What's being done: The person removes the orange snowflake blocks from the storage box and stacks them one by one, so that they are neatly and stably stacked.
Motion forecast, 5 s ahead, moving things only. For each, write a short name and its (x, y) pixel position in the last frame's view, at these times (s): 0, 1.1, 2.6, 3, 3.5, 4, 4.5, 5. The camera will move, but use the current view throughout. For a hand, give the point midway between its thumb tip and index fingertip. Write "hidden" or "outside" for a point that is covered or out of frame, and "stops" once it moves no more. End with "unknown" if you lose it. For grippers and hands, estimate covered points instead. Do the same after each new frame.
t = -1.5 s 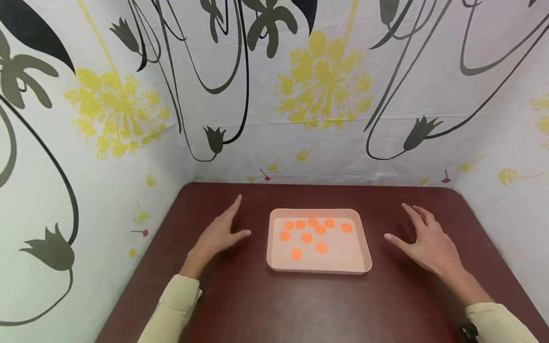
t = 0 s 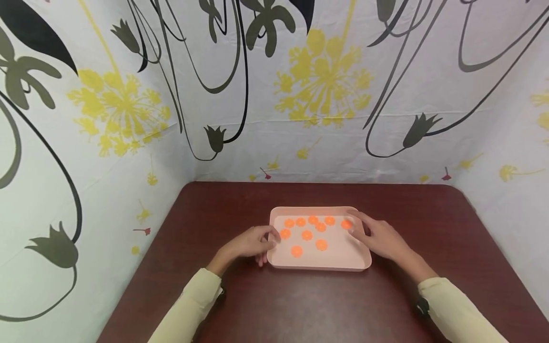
orange snowflake block: (347, 225) (347, 225) (348, 224) (352, 220) (365, 212) (378, 217) stops
left hand: (282, 244) (277, 234) (277, 239) stops
right hand: (354, 221) (351, 223) (353, 223) (356, 220) (371, 214) (384, 218) stops

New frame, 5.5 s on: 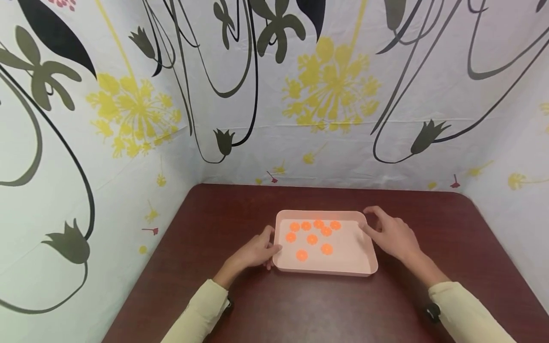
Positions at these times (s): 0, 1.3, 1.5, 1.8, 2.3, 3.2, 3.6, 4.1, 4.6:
orange snowflake block: (327, 249) (327, 249) (327, 249) (327, 249) (326, 249) (357, 232) (378, 220) (388, 222) (387, 223)
right hand: (367, 219) (332, 249) (332, 250) (332, 250) (331, 249) (363, 235) (385, 224) (395, 224) (393, 226)

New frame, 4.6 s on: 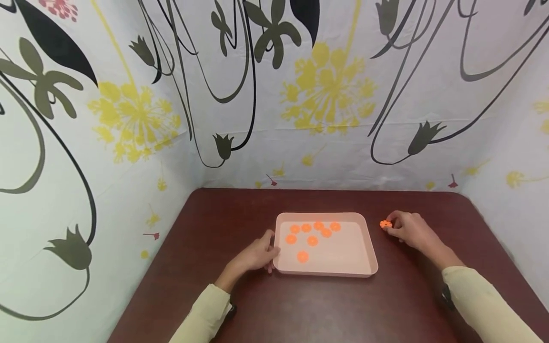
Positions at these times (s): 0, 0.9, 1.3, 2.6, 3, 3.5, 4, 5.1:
orange snowflake block: (303, 256) (303, 256) (303, 256) (303, 256) (302, 257) (304, 256) (324, 243) (390, 221)
right hand: (392, 226) (355, 218) (325, 233) (308, 258) (308, 259) (310, 257) (330, 245) (396, 225)

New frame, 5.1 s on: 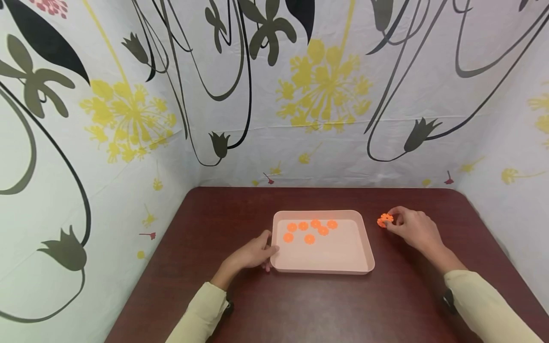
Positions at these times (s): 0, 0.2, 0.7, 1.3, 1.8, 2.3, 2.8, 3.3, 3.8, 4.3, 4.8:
right hand: (393, 222) (391, 222) (390, 222) (371, 215) (347, 216) (338, 224) (339, 224) (336, 224) (336, 223) (337, 231) (334, 226)

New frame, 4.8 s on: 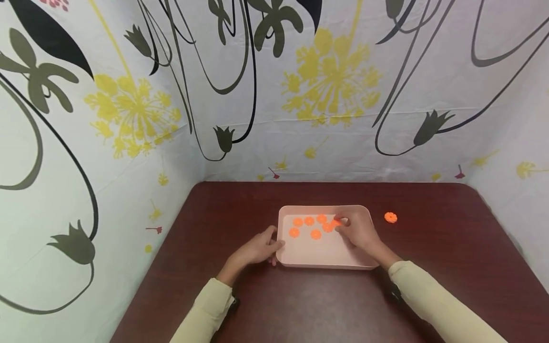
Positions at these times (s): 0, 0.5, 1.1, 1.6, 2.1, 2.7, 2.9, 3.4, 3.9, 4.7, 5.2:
orange snowflake block: (335, 223) (335, 223) (334, 223) (335, 223) (337, 221) (360, 207) (381, 209) (390, 214) stops
right hand: (340, 222) (338, 225) (340, 227) (343, 229) (344, 226) (365, 212) (387, 213) (401, 219) (399, 220) (354, 212) (333, 225)

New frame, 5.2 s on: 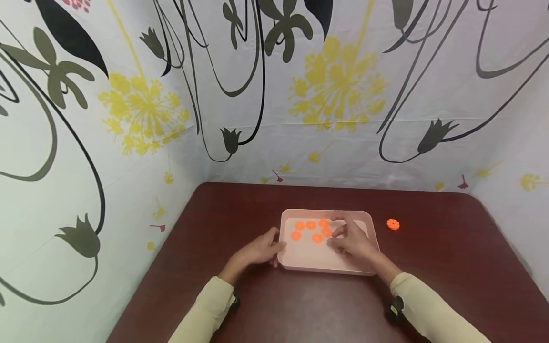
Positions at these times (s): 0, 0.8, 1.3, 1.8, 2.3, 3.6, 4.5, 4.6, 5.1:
orange snowflake block: (327, 232) (327, 232) (325, 231) (325, 232) (332, 227) (396, 221) stops
right hand: (336, 229) (333, 233) (330, 233) (331, 234) (336, 231) (402, 224) (396, 215) (391, 211) (345, 226)

